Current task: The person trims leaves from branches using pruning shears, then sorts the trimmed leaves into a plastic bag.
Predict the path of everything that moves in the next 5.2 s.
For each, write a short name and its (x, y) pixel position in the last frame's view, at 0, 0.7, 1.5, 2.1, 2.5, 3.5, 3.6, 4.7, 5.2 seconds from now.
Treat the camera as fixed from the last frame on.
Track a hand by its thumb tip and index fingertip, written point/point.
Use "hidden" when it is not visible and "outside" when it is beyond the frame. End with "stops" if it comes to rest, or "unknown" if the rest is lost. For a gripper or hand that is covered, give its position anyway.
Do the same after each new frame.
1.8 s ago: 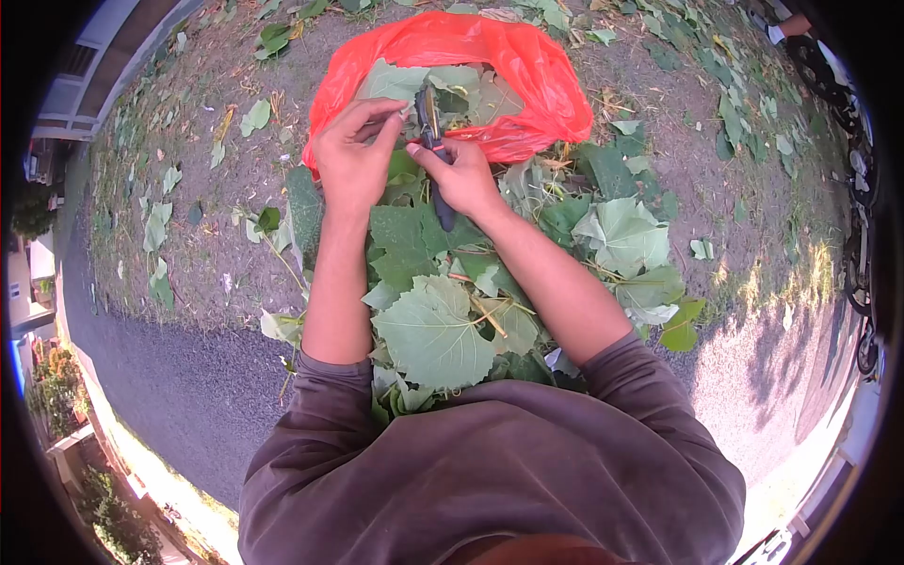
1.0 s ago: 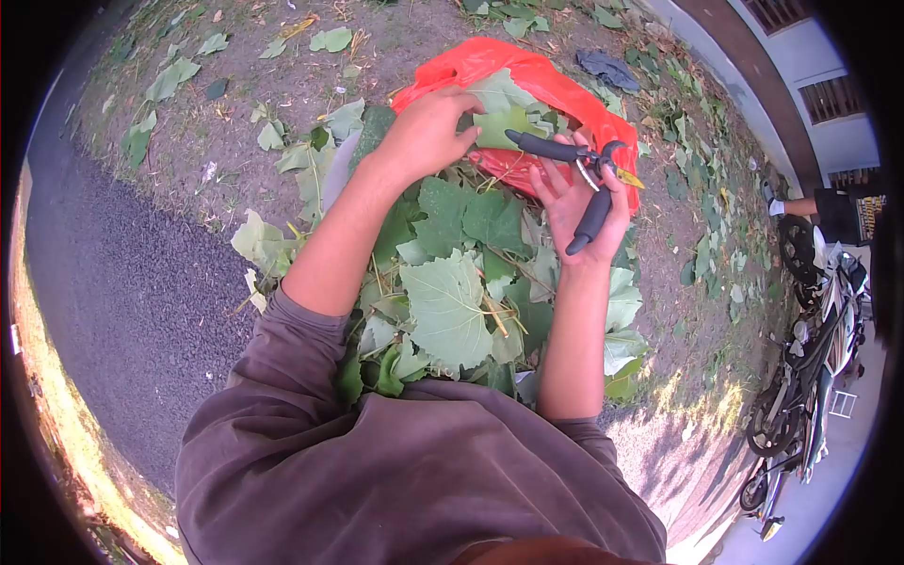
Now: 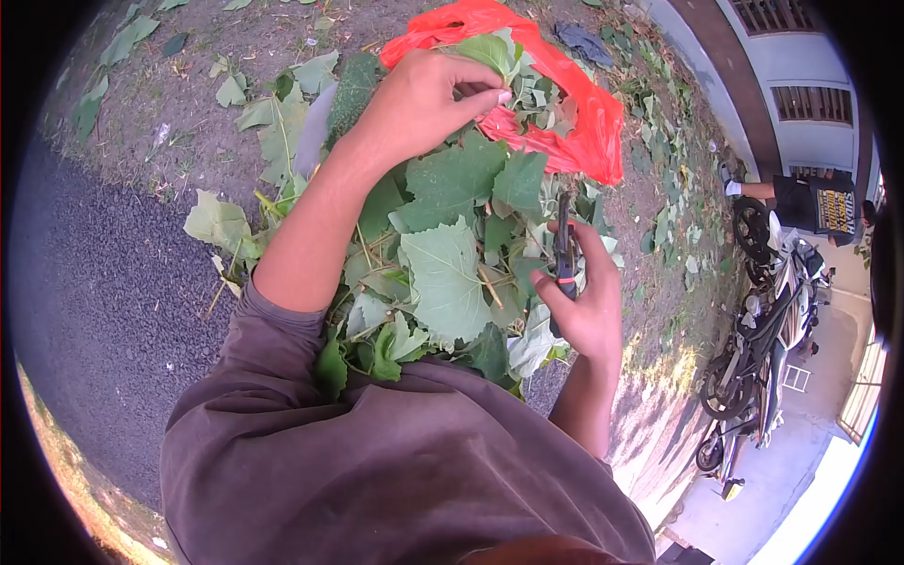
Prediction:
pruning shears: (565, 257) (528, 198) (552, 120) (546, 135) stops
bright green leafy sprig: (490, 56) outside (520, 43) (520, 42) (527, 58) (525, 60) (527, 58) (538, 74) (543, 79)
small pale green leaf: hidden (473, 124) (522, 118) (508, 121) stops
left hand: (499, 100)/(494, 88) (498, 17)/(503, 5) (532, 79)/(524, 74) (527, 71)/(519, 65) (530, 95)/(529, 87) (509, 82)/(504, 78) (513, 79)/(506, 68) (518, 78)/(525, 66) (515, 76)/(516, 71)
right hand: (538, 276)/(560, 229) (517, 223)/(538, 163) (543, 118)/(529, 137) (540, 131)/(525, 151) (538, 126)/(524, 149) (536, 136)/(516, 147) stops

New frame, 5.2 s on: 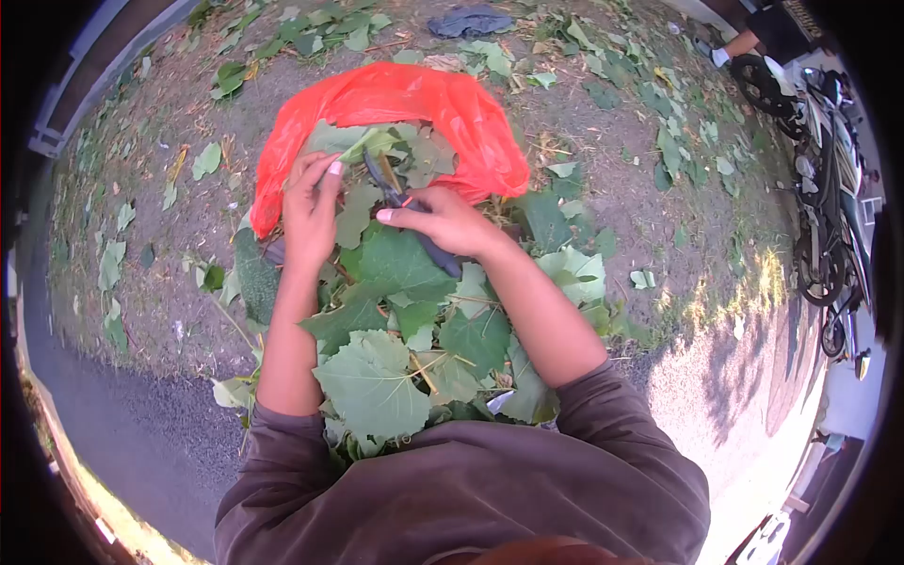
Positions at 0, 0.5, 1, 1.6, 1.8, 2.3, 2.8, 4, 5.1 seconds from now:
bright green leafy sprig: (369, 143) (356, 166) (342, 180) (327, 178) (327, 180) (319, 181) (332, 170) (360, 185) (345, 168)
left hand: (336, 169)/(341, 158) (326, 175)/(338, 164) (332, 172)/(327, 165) (321, 178)/(328, 167) (308, 171)/(330, 161) (307, 173)/(316, 160) (339, 177)/(350, 152) (373, 186)/(371, 166) (350, 170)/(342, 162)

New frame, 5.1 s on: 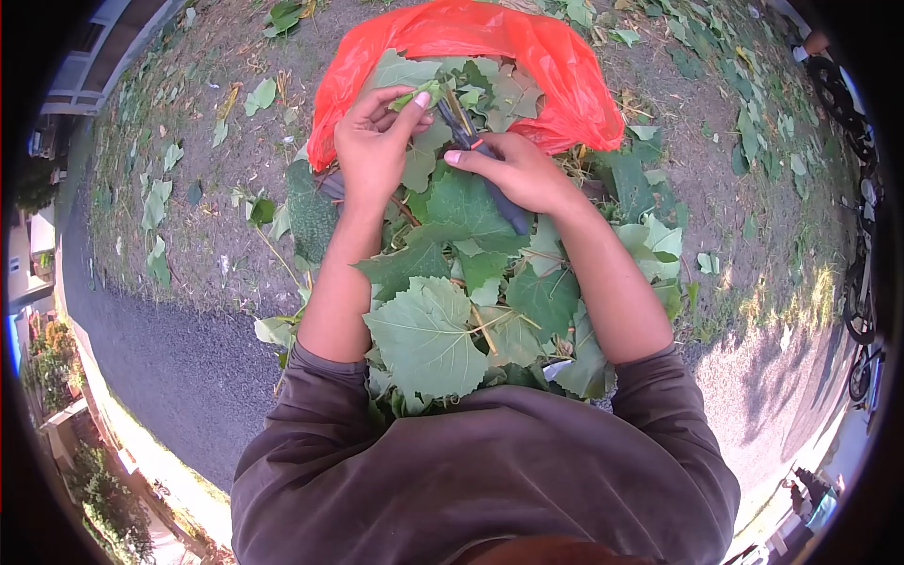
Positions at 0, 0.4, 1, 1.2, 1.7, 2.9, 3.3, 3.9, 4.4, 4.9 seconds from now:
pruning shears: (472, 144) (474, 146) (473, 147) (474, 142) (471, 146) (468, 144) (469, 144) (496, 121) (506, 116) (458, 161)
bright green leafy sprig: (417, 97) (430, 108) (434, 110) (434, 106) (427, 100) (434, 101) (440, 105) hidden hidden hidden
small pale green leaf: (422, 155) (422, 155) (422, 155) (422, 155) (422, 155) (422, 155) (422, 155) (422, 155) (406, 165) (416, 136)
left hand: (422, 100)/(413, 91) (441, 113)/(436, 100) (443, 116)/(438, 106) (441, 117)/(436, 100) (433, 107)/(429, 93) (426, 104)/(423, 88) (435, 113)/(437, 101) (408, 101)/(404, 80) (396, 146)/(405, 131) (407, 107)/(407, 96)
right hand: (451, 160)/(468, 167) (453, 165)/(470, 167) (449, 168)/(467, 172) (450, 168)/(473, 175) (454, 170)/(449, 161) (445, 159)/(454, 162) (445, 159)/(456, 163) (495, 97)/(467, 127) (517, 103)/(472, 128) (446, 173)/(437, 185)

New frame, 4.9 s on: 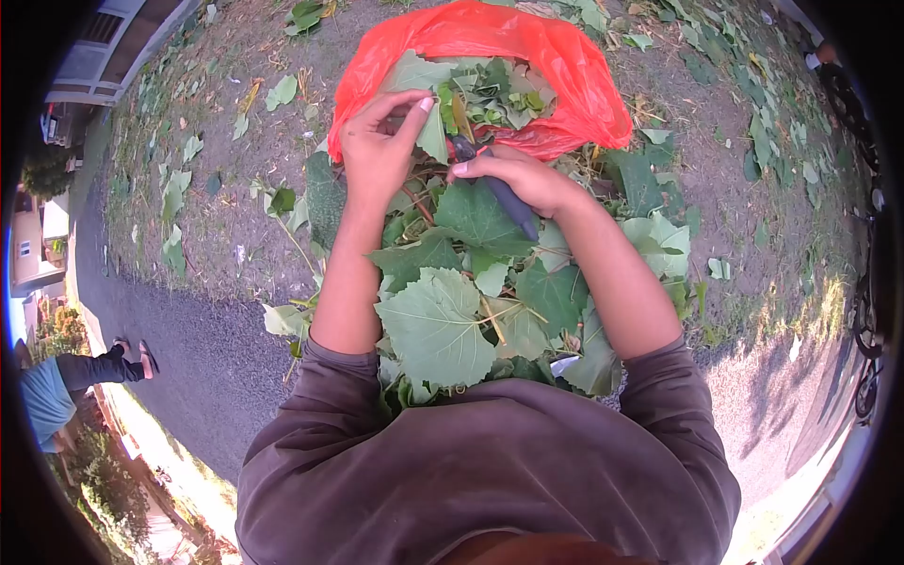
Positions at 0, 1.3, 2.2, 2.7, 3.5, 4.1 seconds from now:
small pale green leaf: (432, 130) (443, 103) (438, 120) (430, 120) (402, 111) (445, 120)
left hand: (423, 103)/(424, 93) (435, 116)/(426, 85) (444, 115)/(436, 97) (432, 122)/(425, 62) (408, 97)/(407, 80) (453, 128)/(459, 104)
right hand: (459, 166)/(451, 179) (457, 161)/(459, 174) (450, 161)/(471, 174) (456, 184)/(467, 193) (458, 169)/(456, 182) (459, 151)/(455, 164)

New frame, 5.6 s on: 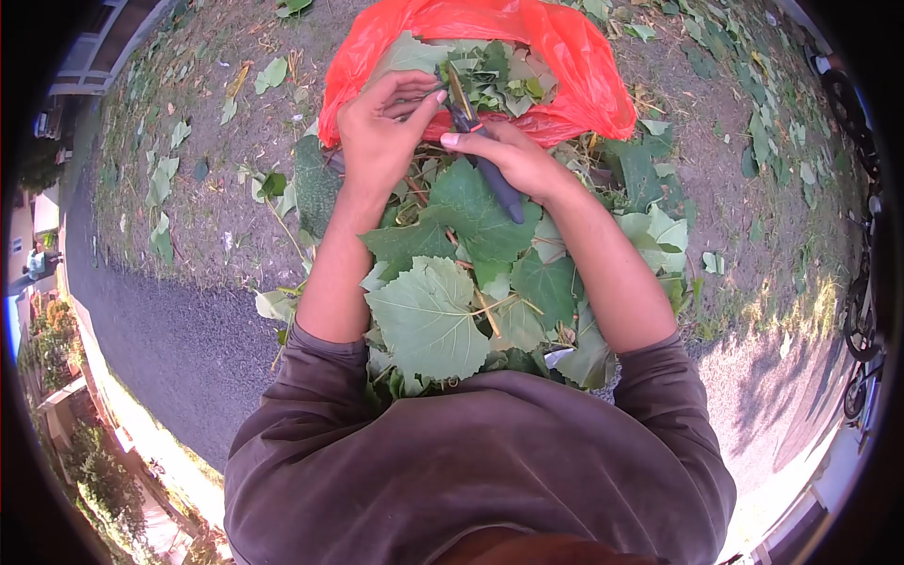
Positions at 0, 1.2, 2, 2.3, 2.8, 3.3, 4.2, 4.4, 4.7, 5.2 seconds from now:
pruning shears: (472, 131) (540, 109) (610, 110) (680, 19) (643, 56) (645, 83) (644, 308) (653, 311) (642, 294) (583, 232)
red plastic bag: (477, 69) (477, 69) (482, 56) (499, 47) (486, 53) (482, 58) (498, 46) stops
long thin vine stem: hidden hidden hidden hidden hidden hidden (397, 101) (340, 89) (193, 187) (379, 2)
left hand: (440, 99)/(426, 76) (457, 131)/(467, 94) (471, 111)/(497, 78) (493, 37)/(510, 22) (587, 65)/(608, 14) (512, 19)/(522, 6) (389, 134)/(402, 110) (344, 131)/(352, 107) (157, 167)/(147, 131) (214, 103)/(219, 85)
right hand: (446, 141)/(456, 157) (558, 58)/(492, 128) (588, 129)/(609, 120) (660, 15)/(662, 52) (631, 58)/(654, 101) (637, 91)/(640, 117) (657, 331)/(608, 272) (660, 335)/(615, 279) (657, 317)/(604, 262) (578, 255)/(526, 202)

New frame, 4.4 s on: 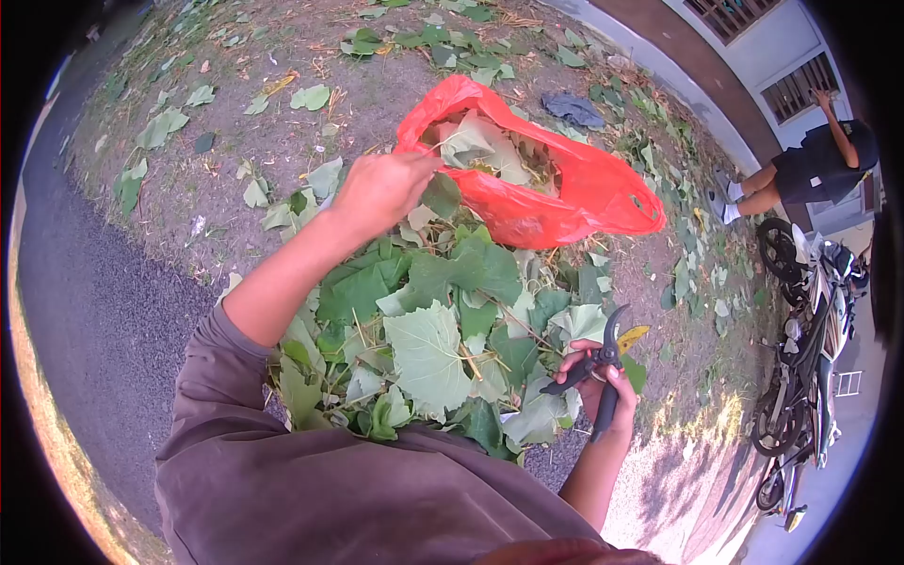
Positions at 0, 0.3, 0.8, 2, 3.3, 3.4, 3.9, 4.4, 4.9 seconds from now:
pruning shears: (605, 362) (600, 347) (588, 289) (535, 197) (527, 198) (535, 199) (534, 198) (524, 197) (522, 197)
long thin vine stem: (436, 150) (413, 147) (562, 137) (470, 119) (454, 141) (458, 144) (468, 151) (460, 146) (461, 148)
left hand: (423, 181)/(436, 167) (398, 109)/(414, 81) (428, 106)/(428, 96) (463, 94)/(470, 115) (457, 123)/(466, 139) (462, 125)/(469, 141) stops
right hand: (612, 372)/(576, 344) (613, 357)/(573, 329) (591, 296)/(551, 270) (553, 192)/(506, 168) (527, 206)/(508, 191) (536, 206)/(519, 192) (527, 207)/(517, 196) (514, 193)/(505, 207) (519, 194)/(501, 194)

